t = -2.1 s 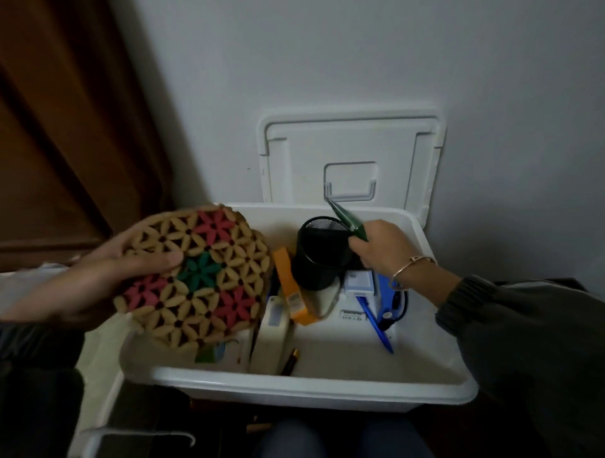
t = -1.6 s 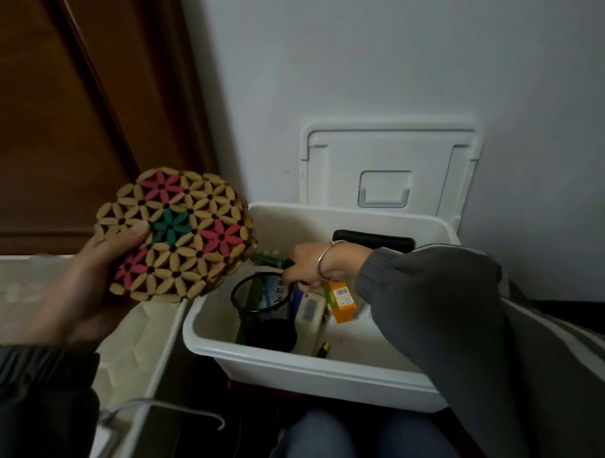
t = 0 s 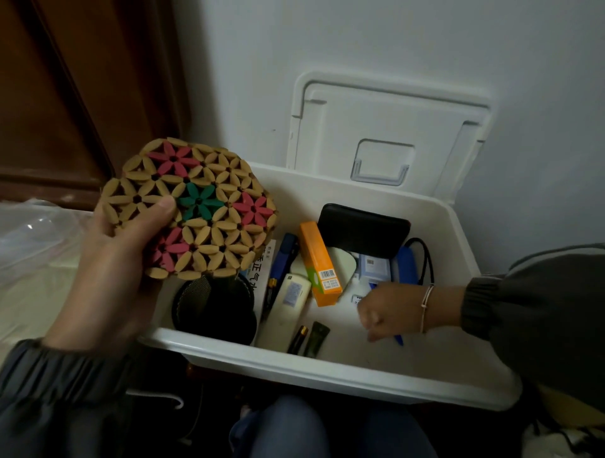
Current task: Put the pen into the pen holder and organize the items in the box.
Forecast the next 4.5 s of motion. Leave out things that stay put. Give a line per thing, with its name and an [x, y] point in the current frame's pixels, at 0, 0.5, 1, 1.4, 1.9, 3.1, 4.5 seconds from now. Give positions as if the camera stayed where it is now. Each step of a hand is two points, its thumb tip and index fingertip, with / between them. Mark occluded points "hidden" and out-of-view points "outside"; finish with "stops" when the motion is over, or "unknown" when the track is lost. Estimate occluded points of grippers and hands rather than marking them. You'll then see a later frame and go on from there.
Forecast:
dark green tube: [316, 340] [311, 324] [305, 306] [284, 258] [279, 298] stops
black and gold battery: [298, 339] [296, 328] [295, 316] hidden hidden hidden hidden
blue pen: [395, 334] [395, 334] [395, 334] [395, 334] [395, 334] [389, 315] [358, 290]
left hand: [168, 208]/[158, 181] [159, 206]/[163, 192] [155, 204]/[148, 184] [156, 204]/[141, 179] [165, 204]/[145, 177] [170, 206]/[148, 178] [175, 205]/[141, 172]
right hand: [367, 337]/[374, 326] [315, 347]/[304, 344] [287, 315]/[298, 312] [265, 262]/[277, 267] [337, 263]/[327, 265] [367, 299]/[369, 303] [354, 305]/[365, 288]

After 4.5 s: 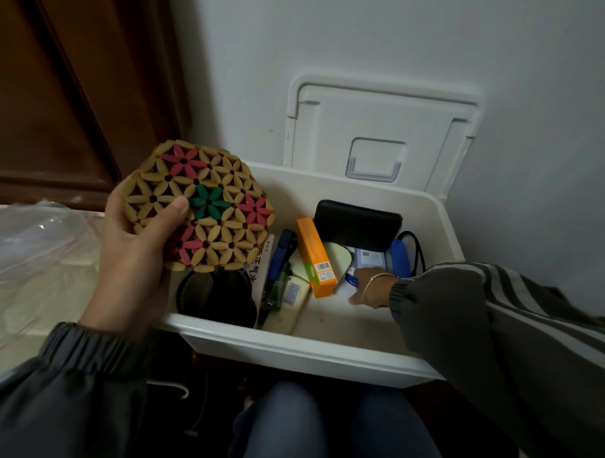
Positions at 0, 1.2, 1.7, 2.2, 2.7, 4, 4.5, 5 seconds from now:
flower-patterned wooden trivet: [200, 206] [345, 242] [371, 310] [357, 319] [367, 321] stops
blue pen: [353, 280] [450, 235] [476, 219] [471, 226] [467, 227] [461, 228] [445, 235] [428, 254]
small white labeled tube: hidden [408, 189] [422, 190] [417, 197] [414, 198] [409, 200] [384, 212] [350, 254]
left hand: [178, 200]/[147, 171] [337, 222]/[341, 210] [380, 295]/[380, 290] [362, 305]/[352, 272] [369, 311]/[360, 277] [345, 308]/[326, 303] [345, 293]/[329, 300] [345, 246]/[346, 257]
right hand: [349, 296]/[360, 280] [406, 189]/[419, 207] [420, 191]/[431, 203] [415, 197]/[428, 206] [412, 198]/[424, 207] [408, 201]/[419, 207] [382, 212]/[391, 220] [349, 239]/[356, 249]

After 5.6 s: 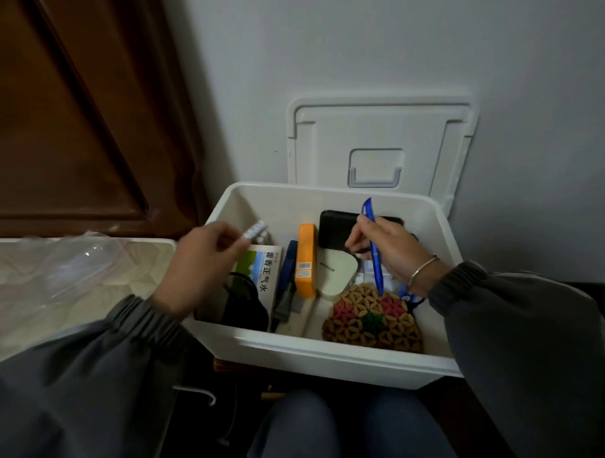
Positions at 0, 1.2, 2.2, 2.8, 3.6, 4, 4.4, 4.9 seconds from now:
black mesh pen holder: [244, 304] [244, 304] [244, 304] [244, 304] [244, 304] [244, 304] [215, 298] [380, 280]
blue pen: [373, 246] hidden hidden hidden [249, 298] [249, 298] [256, 301] [409, 274]
small white labeled tube: [254, 230] [349, 255] hidden hidden hidden hidden hidden hidden
black zippered case: [348, 229] [348, 229] [374, 235] [346, 205] [184, 213] [183, 214] [189, 215] [207, 216]
left hand: [247, 237]/[246, 240] [340, 252]/[334, 254] [355, 233]/[367, 207] [329, 203]/[321, 200] [163, 219]/[164, 210] [157, 221]/[160, 213] [166, 221]/[165, 213] [182, 219]/[182, 213]
right hand: [359, 216]/[349, 241] [430, 242]/[442, 215] [439, 234]/[444, 204] [439, 234]/[442, 206] [297, 255]/[302, 258] [267, 254]/[276, 266] [250, 283]/[259, 291] [416, 257]/[421, 265]

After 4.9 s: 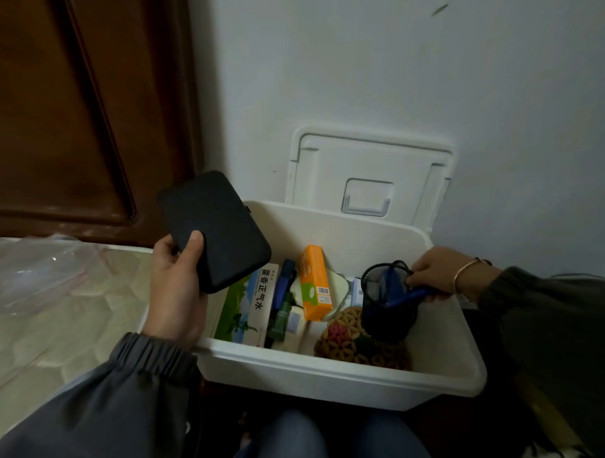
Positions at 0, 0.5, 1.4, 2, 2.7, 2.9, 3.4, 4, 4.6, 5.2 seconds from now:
black mesh pen holder: [389, 302] [385, 330] [366, 344] stops
blue pen: [406, 297] [405, 329] hidden hidden hidden hidden [415, 326] stops
black zippered case: [215, 229] [217, 231] [218, 236] [198, 259] [209, 233] [210, 233] [261, 266] [292, 285] [336, 312] [333, 305]
orange and green carton: [315, 281] [315, 281] [315, 282] [225, 236] [176, 233] [178, 234] [222, 255] [293, 343] [291, 332] [297, 343]
white and green medicine box: [248, 305] [248, 305] [248, 305] [248, 305] [246, 308] [263, 284] [357, 224] [366, 310] [396, 310] [342, 428]
left hand: [194, 230]/[190, 224] [196, 231]/[190, 225] [201, 238]/[195, 226] [184, 218]/[227, 218] [164, 232]/[180, 223] [169, 229]/[183, 218] [211, 241]/[232, 244] [306, 308]/[328, 309] [290, 292]/[311, 282] [294, 295]/[319, 301]
right hand: [409, 282]/[415, 290] [403, 309]/[410, 317] [309, 282]/[319, 271] [238, 218]/[233, 223] [251, 284]/[265, 274] [276, 254]/[284, 251] [400, 163]/[391, 166] [360, 226]/[364, 228] [400, 266]/[394, 258] [334, 254]/[302, 258]

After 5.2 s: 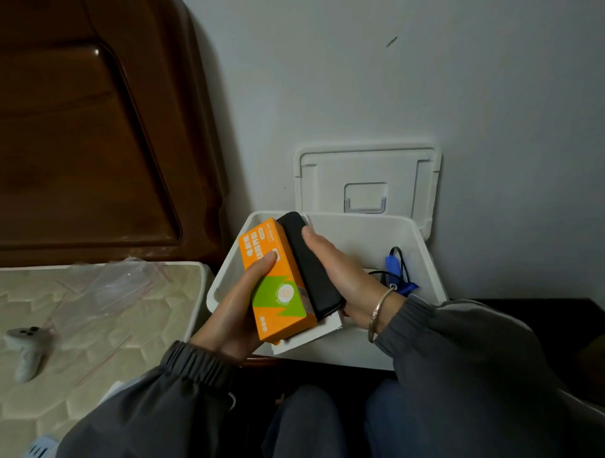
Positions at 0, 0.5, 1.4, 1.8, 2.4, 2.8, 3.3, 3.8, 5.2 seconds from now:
dark green tube: [277, 295] [277, 295] [280, 320] [277, 318] [273, 315] [266, 307] [269, 294] [361, 229] [358, 230]
black and gold battery: hidden hidden [261, 329] [261, 329] [261, 329] [261, 329] [281, 314] [348, 245] [348, 251]
black zippered case: [307, 264] [230, 240] [237, 232] [237, 233] [238, 234] [239, 234] [241, 236] [271, 246] [276, 269]
orange and green carton: [276, 280] [196, 243] [211, 228] [213, 230] [215, 231] [215, 231] [217, 231] [280, 272] [282, 299]
white and green medicine box: [310, 332] [232, 292] [236, 276] [236, 276] [236, 279] [237, 279] [237, 282] [263, 239] hidden
left hand: [275, 255]/[292, 258] [204, 229]/[219, 229] [215, 223]/[226, 224] [213, 223]/[224, 224] [213, 224]/[222, 223] [215, 225]/[225, 224] [219, 225]/[227, 226] [294, 269]/[271, 248] [292, 299]/[282, 254]
right hand: [302, 229]/[291, 241] [293, 234]/[292, 235] [280, 325]/[271, 309] [277, 309]/[274, 306] [271, 324]/[282, 315] [261, 315]/[271, 318] [268, 306]/[279, 307] [345, 235]/[350, 241] [347, 239]/[352, 244]

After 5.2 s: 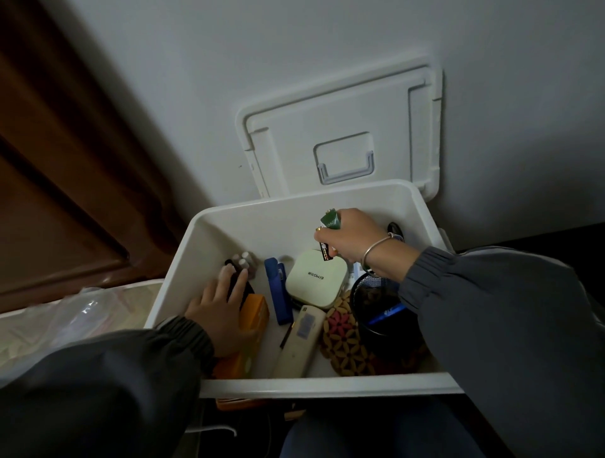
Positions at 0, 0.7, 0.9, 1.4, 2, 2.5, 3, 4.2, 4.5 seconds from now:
dark green tube: [331, 220] [334, 221] [336, 218] [340, 212] [344, 207] [346, 205] [353, 199] [364, 191] [363, 192]
black and gold battery: [324, 248] [328, 247] [329, 245] [331, 240] [333, 237] [335, 234] [340, 228] [347, 217] [346, 218]
black zippered case: [238, 286] [231, 293] [232, 294] hidden hidden hidden hidden [228, 293] [228, 293]
pale green square case: [317, 278] [317, 278] [317, 278] [317, 278] [317, 278] [317, 278] [319, 277] [289, 341] [287, 347]
left hand: [265, 321]/[243, 262] [263, 325]/[253, 288] [269, 318]/[256, 281] [275, 289]/[263, 275] [278, 271]/[270, 265] [285, 268]/[276, 259] [334, 278]/[304, 255] [295, 316]/[282, 325] [289, 328]/[274, 325]
right hand: [321, 232]/[328, 237] [325, 232]/[331, 238] [326, 228]/[333, 235] [328, 222]/[335, 233] [331, 217]/[341, 229] [332, 215]/[343, 227] [340, 207]/[350, 221] [350, 197]/[353, 212] [349, 198]/[353, 211]

